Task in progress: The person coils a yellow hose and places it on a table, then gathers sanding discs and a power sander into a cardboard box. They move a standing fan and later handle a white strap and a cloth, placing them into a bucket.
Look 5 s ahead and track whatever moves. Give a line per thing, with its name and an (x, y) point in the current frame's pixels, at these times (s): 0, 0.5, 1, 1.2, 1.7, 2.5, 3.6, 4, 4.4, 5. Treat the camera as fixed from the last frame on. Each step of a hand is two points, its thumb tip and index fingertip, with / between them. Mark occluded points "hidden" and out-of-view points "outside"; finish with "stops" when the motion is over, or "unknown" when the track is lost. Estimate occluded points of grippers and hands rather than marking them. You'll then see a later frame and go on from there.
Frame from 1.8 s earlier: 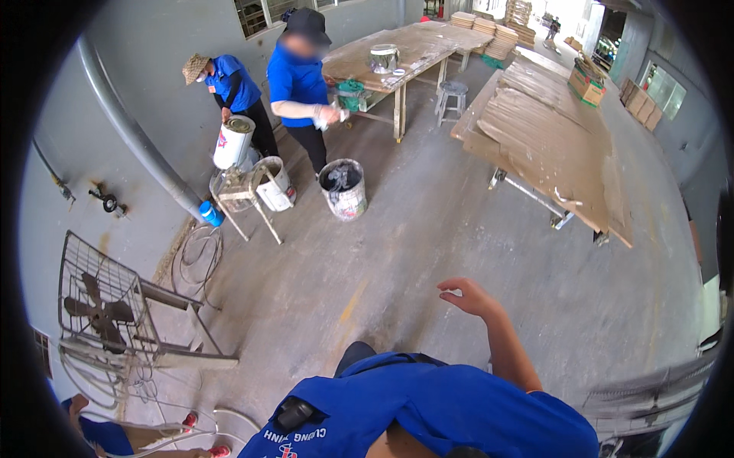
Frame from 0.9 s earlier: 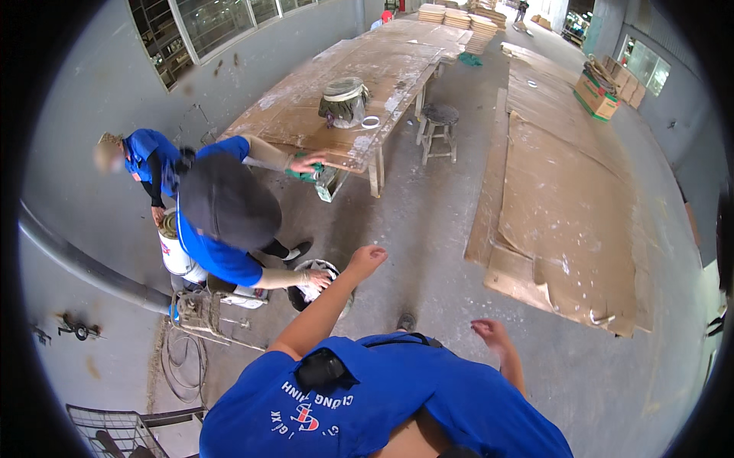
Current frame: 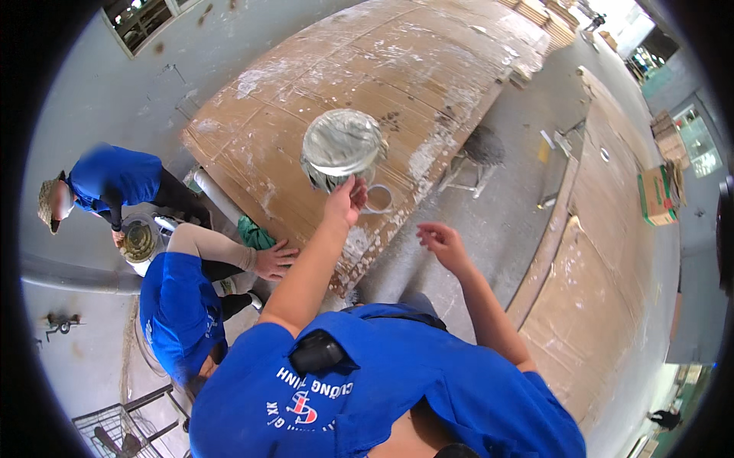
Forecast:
white tape strip: (343, 171) (376, 144) (361, 93) (313, 84) (265, 105) (375, 3) (413, 7) outside outside (336, 71)
left hand: (351, 176)/(354, 178) (330, 195)/(337, 196) (320, 205)/(325, 206) (313, 202)/(317, 209) (246, 129)/(258, 138) (373, 90)/(360, 87) (366, 83)/(342, 69) (376, 82)/(368, 82) (261, 31)/(251, 21) (300, 125)/(293, 125)
right hand: (423, 236)/(418, 227) (367, 158)/(369, 150) (369, 94)/(370, 100) (295, 58)/(292, 63) (284, 75)/(287, 77) outside outside outside outside (351, 66)/(338, 76)

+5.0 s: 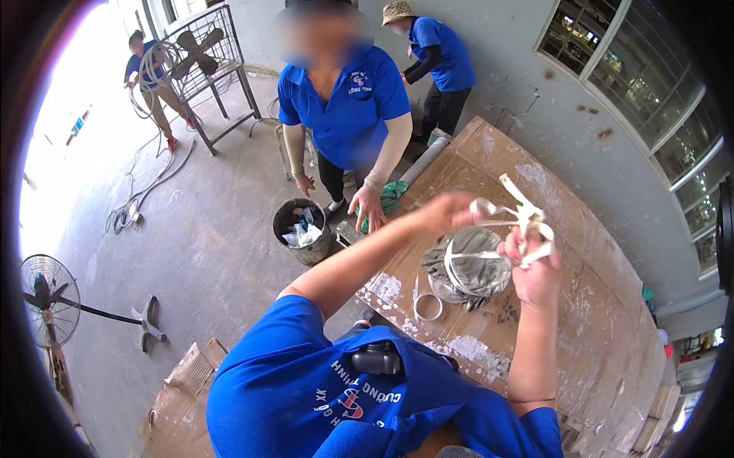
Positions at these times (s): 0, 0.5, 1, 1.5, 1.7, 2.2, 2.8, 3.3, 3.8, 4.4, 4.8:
white tape strip: (522, 220) (671, 323) (616, 247) (618, 261) (607, 258) (589, 302) (585, 298) (603, 373) (600, 386) (635, 377) (636, 313)
grey-green cloth: (473, 263) (473, 263) (473, 263) (495, 282) (487, 283) (473, 271) (472, 271) (449, 265) (424, 287) (396, 276) (385, 278)
left hand: (481, 212)/(482, 208) (508, 321)/(524, 299) (621, 285)/(618, 277) (487, 235)/(499, 219) (497, 272)/(503, 259) (482, 315)/(489, 311) (469, 300)/(486, 293) (390, 223)/(397, 218) (386, 223)/(388, 221) (434, 313)/(439, 301) (364, 268)/(366, 263)
right hand: (534, 236)/(523, 227) (691, 336)/(687, 327) (614, 297)/(625, 279) (625, 272)/(620, 259) (617, 267)/(610, 257) (591, 300)/(587, 293) (589, 301)/(587, 297) (612, 370)/(611, 366) (615, 383)/(612, 380) (675, 370)/(681, 336) (664, 324)/(665, 307)

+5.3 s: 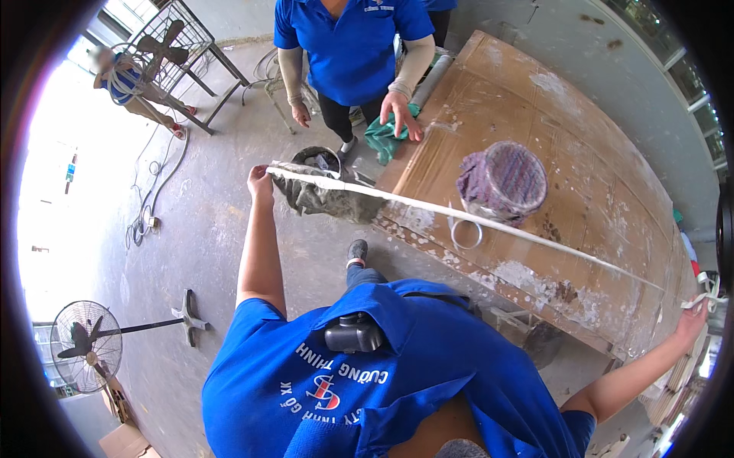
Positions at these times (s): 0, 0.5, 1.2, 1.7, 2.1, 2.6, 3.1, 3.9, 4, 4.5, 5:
white tape strip: (516, 232) (448, 222) (374, 213) (365, 199) (352, 211) (388, 199) (488, 241) (477, 319) (476, 322) (486, 318) (463, 284)
grey-green cloth: (323, 195) (289, 149) (251, 127) (266, 140) (270, 153) (277, 173) (277, 165) (315, 167) (317, 163) (334, 161) (334, 161)
purple striped cloth: (505, 179) (505, 179) (505, 179) (505, 179) (505, 179) (505, 179) (505, 179) (505, 179) (505, 179) (507, 180) (564, 137)
left hand: (269, 170)/(268, 165) (278, 145)/(286, 138) (246, 129)/(256, 122) (250, 142)/(253, 131) (328, 184)/(332, 175) (315, 180)/(315, 178) (272, 154)/(271, 153) (297, 169)/(292, 165) (315, 165)/(312, 159) (463, 181)/(463, 171) (540, 56)/(547, 59)

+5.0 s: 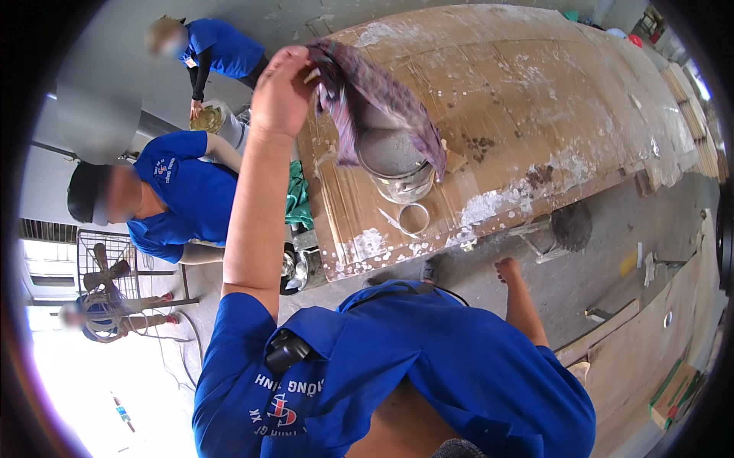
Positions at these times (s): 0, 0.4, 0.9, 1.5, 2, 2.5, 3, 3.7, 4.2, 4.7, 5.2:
purple striped cloth: (367, 97) (253, 127) (226, 269) (259, 262) stops
metal paint can: (398, 163) (398, 163) (398, 163) (398, 163) (398, 163) (398, 163) (399, 157) (449, 184) (622, 364) (591, 400) (596, 411)
thin tape roll: (413, 219) (413, 219) (413, 219) (413, 219) (413, 219) (413, 219) (413, 219) (413, 219) (413, 219) (416, 206) (437, 189)
left hand: (294, 58)/(301, 53) (99, 188)/(103, 160) (159, 276)/(161, 263) (279, 251)/(278, 247) (383, 147)/(361, 108) (338, 197)/(324, 185) (326, 253)/(322, 246) (328, 224)/(318, 212) (393, 244)/(401, 224) (404, 222)/(404, 217) (356, 196)/(349, 181)
right hand: (495, 264)/(498, 266) (494, 266)/(497, 271) (486, 262)/(487, 266) (445, 285)/(446, 280) outside (467, 182)/(460, 189) (432, 155)/(432, 154) (465, 175)/(464, 184) (635, 365)/(629, 361) (610, 402)/(604, 404) (634, 361)/(644, 363)

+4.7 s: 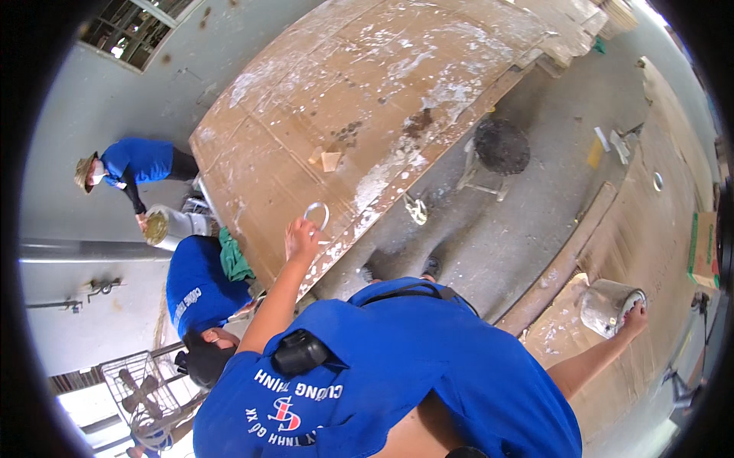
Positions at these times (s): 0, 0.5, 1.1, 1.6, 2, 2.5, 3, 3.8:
metal paint can: (611, 308) (621, 332) stops
thin tape roll: (315, 216) (326, 193) (326, 193) (326, 193) (326, 193) hidden hidden hidden
left hand: (317, 234)/(315, 230) (273, 233)/(262, 224) (260, 274)/(243, 271) (326, 360)/(321, 361) (354, 381)/(353, 382) (331, 407)/(332, 408) (318, 416)/(321, 417) (230, 411)/(232, 412)
right hand: (637, 298)/(631, 303) (635, 245)/(648, 240) (351, 245)/(345, 229) (313, 267)/(307, 261) (290, 301)/(288, 298) (259, 344)/(258, 338) (259, 348)/(262, 343) (252, 374)/(257, 371)

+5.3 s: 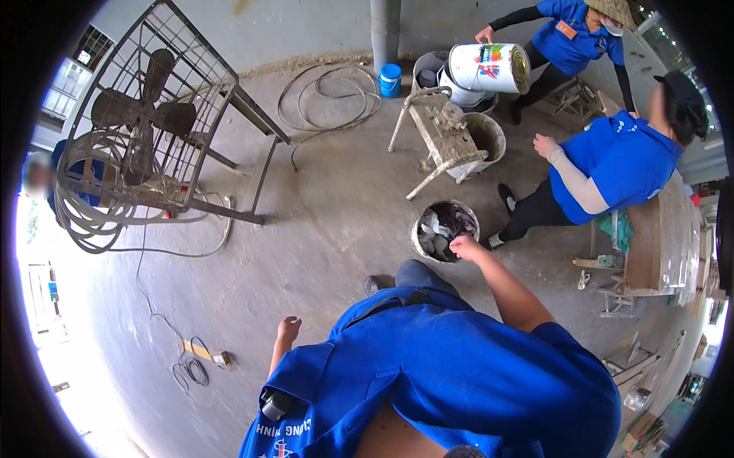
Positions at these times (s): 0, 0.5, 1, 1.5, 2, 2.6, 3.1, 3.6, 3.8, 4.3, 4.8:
paint-crusted metal chair: (443, 132) (443, 132) (445, 130) (449, 127) (442, 119) (428, 128) (430, 116) stops
clear plastic glove: hidden hidden hidden (508, 233) (508, 233) (508, 233) (508, 233) (508, 233) (512, 232) (448, 224) (476, 170)
left hand: (302, 320)/(296, 317) (292, 241)/(287, 238) (322, 144)/(321, 142) (428, 109)/(423, 109) (426, 100)/(419, 108) (412, 102)/(404, 108) (418, 93)/(409, 99) (396, 82)/(394, 83) (351, 92)/(348, 91) (398, 110)/(404, 111) (456, 151)/(462, 155)
right hand: (448, 248)/(449, 247) (459, 181)/(459, 187) (464, 177)/(472, 184) (459, 183)/(463, 189) (451, 170)/(455, 178) (440, 180)/(440, 190) (430, 164)/(432, 177) (420, 168)/(429, 180) (499, 228)/(503, 229) (439, 233)/(448, 231) (457, 180)/(459, 175)

